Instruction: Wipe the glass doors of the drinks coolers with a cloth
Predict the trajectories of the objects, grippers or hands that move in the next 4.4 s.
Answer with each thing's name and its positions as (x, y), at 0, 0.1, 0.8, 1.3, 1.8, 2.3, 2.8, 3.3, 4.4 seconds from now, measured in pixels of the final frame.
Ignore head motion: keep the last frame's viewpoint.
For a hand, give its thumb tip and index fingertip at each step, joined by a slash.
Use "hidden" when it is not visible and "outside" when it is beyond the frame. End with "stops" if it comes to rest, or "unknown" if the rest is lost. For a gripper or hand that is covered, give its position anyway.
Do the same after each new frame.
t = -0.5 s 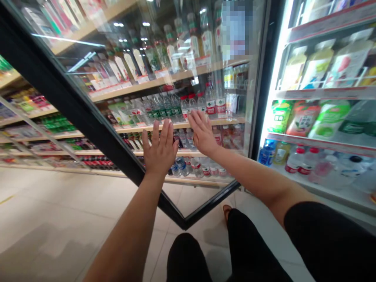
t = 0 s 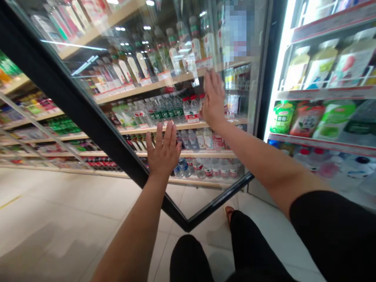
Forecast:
small pale patterned cloth: (209, 100) (194, 113) (222, 124) (191, 135) (170, 134) (146, 116) (169, 132) (156, 133) (147, 127)
left hand: (180, 144)/(175, 125) (180, 144)/(174, 125) (179, 145)/(175, 126) (182, 148)/(178, 132) (177, 150)/(188, 140) (169, 128)/(163, 106) (179, 143)/(184, 126) (171, 145)/(173, 127) (170, 141)/(165, 120)
right hand: (207, 96)/(204, 74) (195, 117)/(183, 101) (224, 111)/(228, 95) (188, 139)/(175, 125) (201, 129)/(198, 114) stops

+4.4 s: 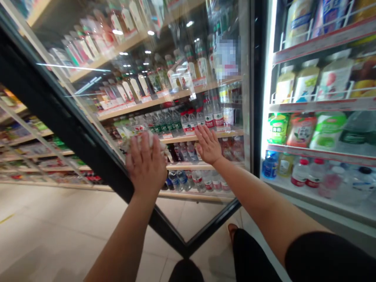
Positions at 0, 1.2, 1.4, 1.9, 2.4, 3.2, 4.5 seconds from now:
small pale patterned cloth: (142, 145) (182, 173) (170, 158) (183, 154) (164, 147) (172, 196) (180, 156)
left hand: (165, 157)/(158, 138) (186, 179)/(193, 166) (179, 168)/(183, 153) (189, 164)/(196, 152) (175, 157)/(176, 139) (180, 201)/(184, 186) (184, 166)/(186, 159)

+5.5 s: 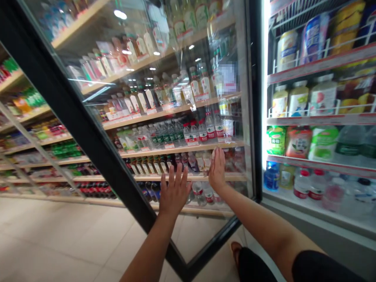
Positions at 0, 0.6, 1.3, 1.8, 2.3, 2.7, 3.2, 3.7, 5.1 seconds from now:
small pale patterned cloth: (213, 166) (207, 149) (201, 176) (226, 170) (213, 176) (224, 160) (223, 158) (222, 145) (213, 149)
right hand: (214, 161)/(218, 148) (203, 151)/(198, 139) (197, 180)/(188, 170) (230, 159)/(234, 149) (211, 172)/(209, 158) (225, 153)/(228, 141) (221, 156)/(221, 142) (223, 138)/(225, 126) (214, 144)/(215, 129)

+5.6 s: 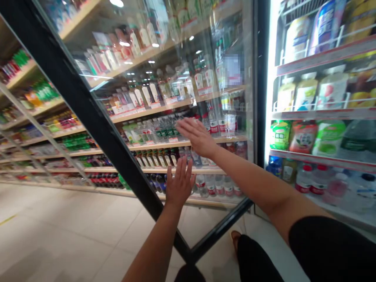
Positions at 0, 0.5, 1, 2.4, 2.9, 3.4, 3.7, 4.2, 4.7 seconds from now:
small pale patterned cloth: (192, 133) (218, 132) (214, 135) (244, 134) (244, 149) (229, 155) (216, 143) (204, 140) (188, 140)
right hand: (191, 138)/(175, 131) (218, 126)/(216, 111) (214, 132)/(210, 116) (248, 124)/(250, 117) (246, 137)/(249, 131) (227, 147)/(226, 134) (215, 138)/(212, 123) (204, 135)/(199, 120) (187, 142)/(173, 130)

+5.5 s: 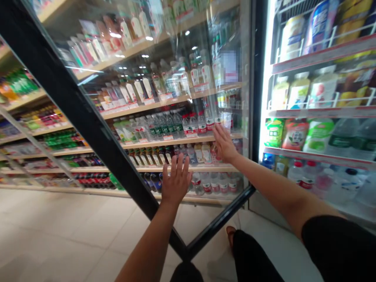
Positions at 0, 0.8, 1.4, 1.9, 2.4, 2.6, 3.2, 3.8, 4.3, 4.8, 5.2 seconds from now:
small pale patterned cloth: (219, 145) (219, 147) (232, 139) (216, 134) (204, 151) (203, 130) (187, 137) (201, 135) (209, 140) (214, 148) (217, 150)
left hand: (191, 173)/(189, 158) (190, 172)/(188, 157) (191, 171)/(189, 158) (192, 172)/(189, 158) (193, 175)/(186, 162) (193, 175)/(186, 163) (190, 179)/(185, 167) (192, 174)/(185, 160) stops
right hand: (217, 141)/(211, 127) (219, 142)/(215, 128) (230, 131)/(230, 119) (213, 127)/(207, 113) (200, 150)/(189, 139) (202, 124)/(197, 106) (185, 136)/(173, 119) (199, 131)/(195, 116) (207, 134)/(204, 120) (211, 142)/(206, 129) (215, 148)/(211, 136)

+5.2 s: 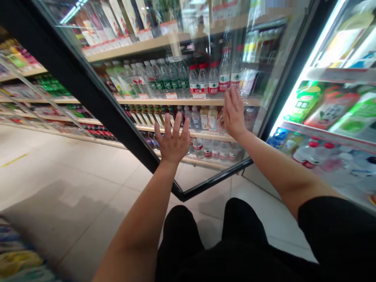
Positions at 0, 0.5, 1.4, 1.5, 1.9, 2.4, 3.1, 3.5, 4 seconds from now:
small pale patterned cloth: (227, 115) (235, 116) (187, 126) (186, 126) (180, 142) (169, 152) (152, 121) (165, 134) (189, 126)
left hand: (187, 135)/(190, 120) (188, 134)/(189, 121) (190, 140)/(195, 127) (191, 140)/(195, 128) (182, 152)/(190, 140) (179, 155)/(173, 144) (171, 133)/(165, 113) (181, 142)/(174, 127) (194, 137)/(202, 122)
right hand: (226, 112)/(223, 96) (239, 104)/(248, 91) (206, 117)/(218, 89) (213, 109)/(221, 84) (212, 114)/(212, 97) stops

